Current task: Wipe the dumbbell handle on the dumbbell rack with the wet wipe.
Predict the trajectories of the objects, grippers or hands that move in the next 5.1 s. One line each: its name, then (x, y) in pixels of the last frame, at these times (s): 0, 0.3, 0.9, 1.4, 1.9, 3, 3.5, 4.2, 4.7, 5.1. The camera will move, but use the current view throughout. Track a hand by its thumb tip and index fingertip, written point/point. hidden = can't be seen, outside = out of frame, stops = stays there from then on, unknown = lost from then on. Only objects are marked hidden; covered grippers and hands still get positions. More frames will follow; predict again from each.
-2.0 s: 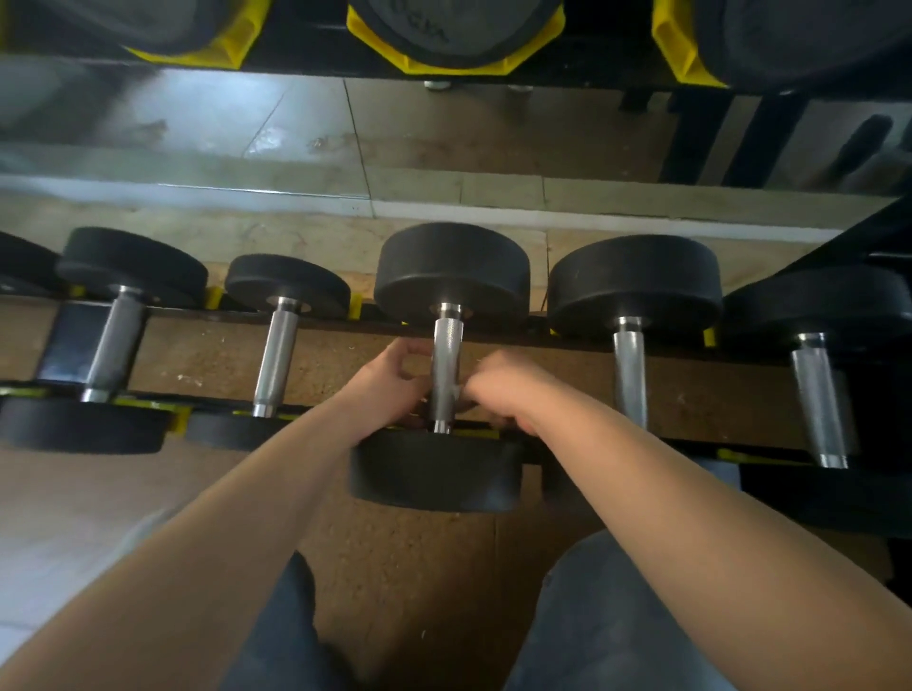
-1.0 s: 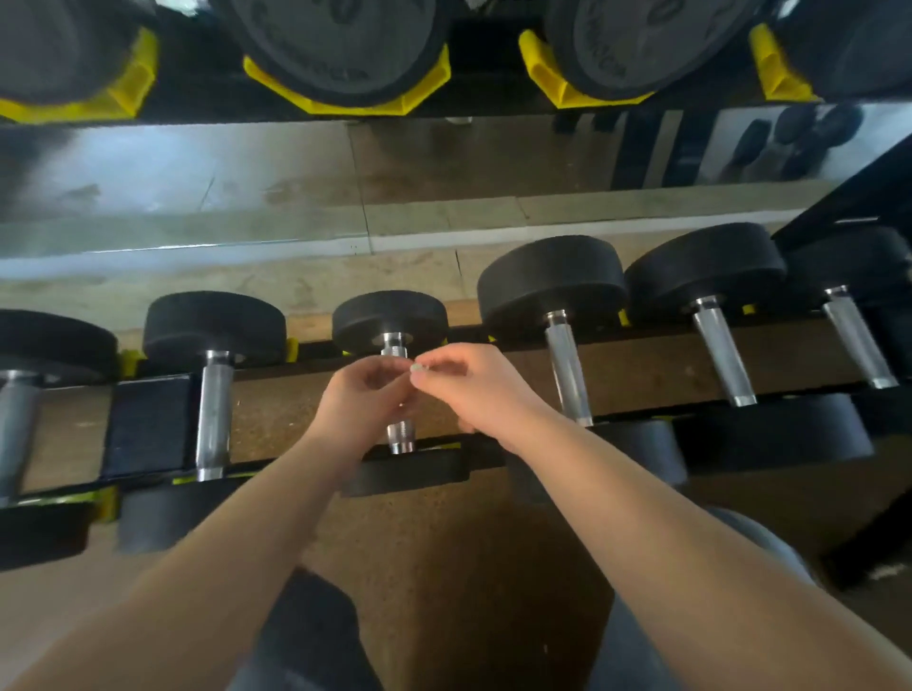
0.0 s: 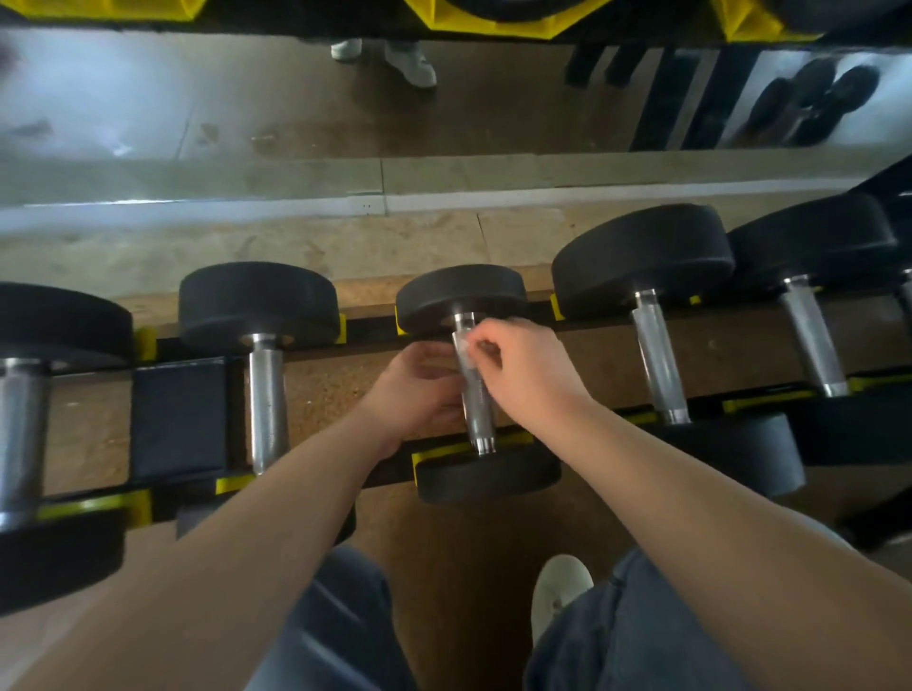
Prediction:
small white wet wipe: (466, 342) (468, 387) (484, 435) (476, 445) (493, 442) (495, 410) (492, 387) (493, 385) (495, 408) (488, 359)
left hand: (478, 383)/(461, 354) (475, 386)/(462, 352) (465, 385)/(463, 354) (460, 388)/(462, 356) (462, 390)/(466, 356) (462, 387)/(463, 355) (464, 406)/(473, 400) (452, 394)/(473, 367) (460, 401)/(478, 397) (459, 398)/(482, 367)
right hand: (469, 344)/(462, 336) (465, 378)/(466, 382) (480, 428)/(473, 428) (474, 437)/(471, 435) (485, 425)/(484, 423) (503, 428)/(493, 417) (497, 407)/(482, 392) (489, 392)/(490, 388) (500, 416)/(496, 415) (483, 360)/(472, 354)

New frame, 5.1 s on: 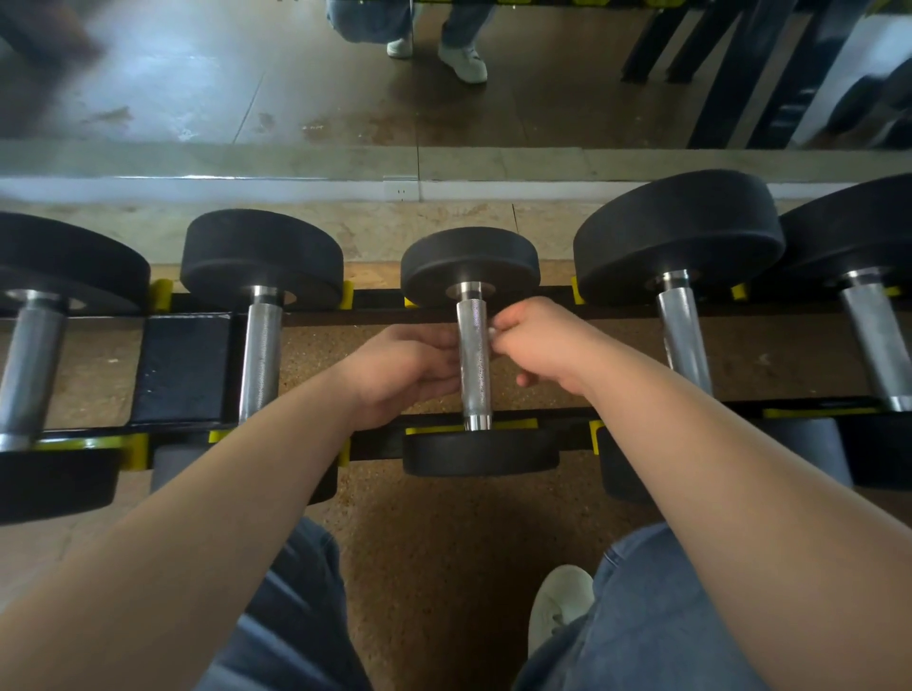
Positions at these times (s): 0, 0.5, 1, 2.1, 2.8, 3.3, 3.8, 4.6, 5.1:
small white wet wipe: (493, 335) (488, 319) (461, 317) (447, 380) (441, 316) (447, 344) (453, 371) (455, 389) (457, 402)
left hand: (456, 370)/(484, 340) (458, 364)/(467, 358) (445, 344)/(445, 357) (425, 338)/(435, 325) (445, 314)/(435, 299) (454, 362)/(464, 351) (459, 365)/(477, 355) (452, 401)/(469, 396) (454, 407)/(465, 394)
right hand: (488, 334)/(478, 329) (488, 313)/(480, 311) (462, 309)/(455, 300) (448, 364)/(450, 373) (491, 289)/(471, 279) (500, 308)/(478, 302) (505, 309)/(485, 307) (510, 309)/(490, 307) (503, 315)/(479, 316)

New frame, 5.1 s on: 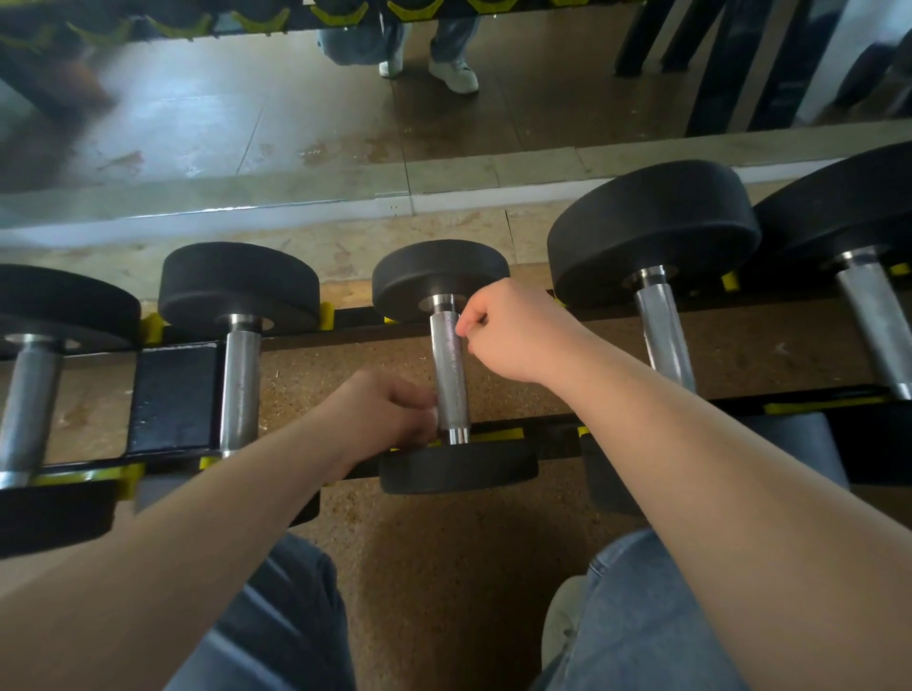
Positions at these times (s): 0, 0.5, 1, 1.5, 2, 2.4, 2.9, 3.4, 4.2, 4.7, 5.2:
small white wet wipe: (435, 416) (438, 381) (442, 343) (474, 426) (472, 420) (470, 423) (427, 385) (426, 342) (447, 408) (458, 378) (468, 351)
left hand: (431, 421)/(443, 407) (433, 385)/(436, 383) (427, 335)/(438, 331) (425, 382)/(445, 400) (428, 366)/(437, 360) (428, 378)/(437, 367) (406, 360)/(421, 357) (424, 401)/(451, 381) (431, 389)/(451, 372) (424, 371)/(437, 356) (423, 376)/(435, 356)
right hand: (474, 325)/(451, 328) (478, 329)/(460, 335) (437, 343)/(430, 319) (483, 427)/(477, 426) (478, 416)/(472, 419) (473, 427)/(478, 428) (423, 371)/(417, 379) (421, 332)/(419, 344) (441, 403)/(438, 395) (469, 402)/(460, 397) (467, 338)/(457, 325)

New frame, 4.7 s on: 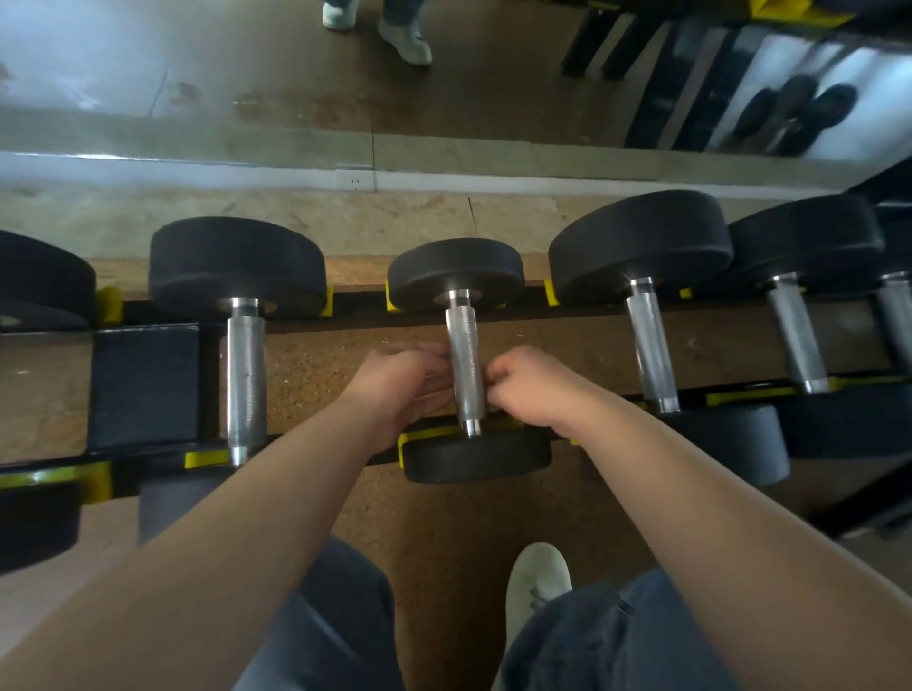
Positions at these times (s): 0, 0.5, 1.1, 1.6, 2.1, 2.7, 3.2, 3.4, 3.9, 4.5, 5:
small white wet wipe: (480, 372) (486, 345) (471, 342) (456, 328) (451, 371) (446, 361) (430, 363) (424, 363) (409, 365) (225, 340) (219, 387)
left hand: (446, 364)/(456, 350) (444, 369)/(454, 349) (450, 373)/(467, 357) (453, 375)/(457, 340) (445, 396)/(450, 356) (446, 372)/(442, 352) (447, 396)/(457, 398) (447, 372)/(455, 371) (405, 369)/(411, 368) (211, 340)/(219, 333) (211, 378)/(220, 344)
right hand: (484, 394)/(472, 388) (486, 334)/(475, 320) (474, 340)/(466, 317) (457, 319)/(447, 310) (454, 362)/(450, 380) (450, 363)/(436, 348) (495, 335)/(475, 312) (496, 338)/(478, 316) (440, 338)/(402, 334) (232, 337)/(234, 330) (222, 390)/(221, 380)

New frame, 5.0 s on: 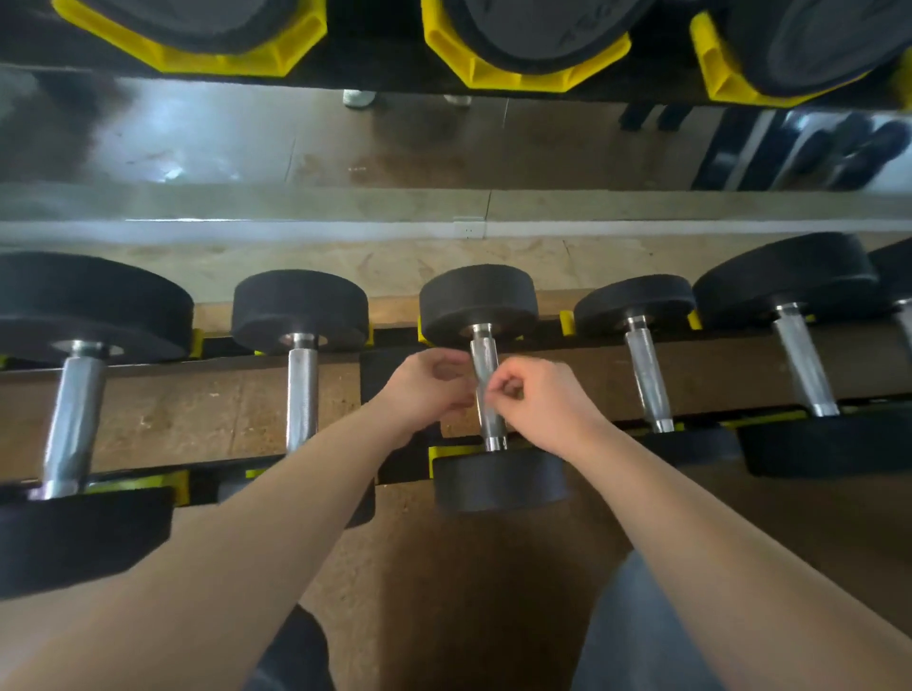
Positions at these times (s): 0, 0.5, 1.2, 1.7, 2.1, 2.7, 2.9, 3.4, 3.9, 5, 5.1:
small white wet wipe: (484, 390) (492, 405) (489, 344) (498, 350) (501, 392) (502, 345) (507, 406) (508, 416) (508, 426) (501, 382) (495, 387)
left hand: (479, 383)/(471, 359) (473, 395)/(479, 368) (465, 372)/(490, 354) (477, 376)/(490, 361) (480, 376)/(493, 359) (478, 374)/(482, 342) (479, 371)/(481, 340) (483, 376)/(477, 347) (475, 386)/(483, 369) (481, 401)/(493, 389) (479, 379)/(492, 374)
right hand: (487, 393)/(485, 385) (490, 403)/(489, 392) (489, 340)/(488, 332) (500, 343)/(498, 333) (495, 392)/(497, 385) (499, 348)/(495, 335) (504, 412)/(493, 411) (511, 430)/(487, 423) (514, 425)/(497, 423) (503, 390)/(490, 375) (505, 384)/(491, 365)

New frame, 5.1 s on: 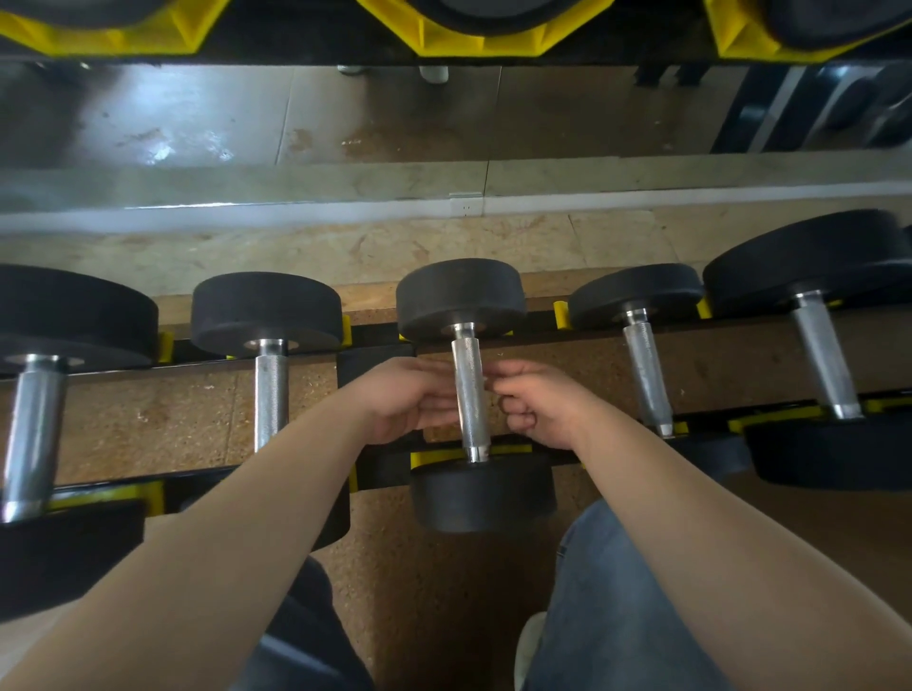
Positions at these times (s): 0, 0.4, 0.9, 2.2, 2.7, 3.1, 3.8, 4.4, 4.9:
small white wet wipe: (480, 389) (450, 412) hidden (444, 344) (457, 394) (466, 385) (470, 414) (473, 440) hidden
left hand: (461, 383)/(475, 376) (450, 419)/(458, 424) (454, 429)/(466, 419) (445, 330)/(438, 337) (455, 390)/(456, 387) (469, 380)/(459, 377) (478, 425)/(473, 427) (472, 435)/(463, 439) (485, 445)/(480, 441)

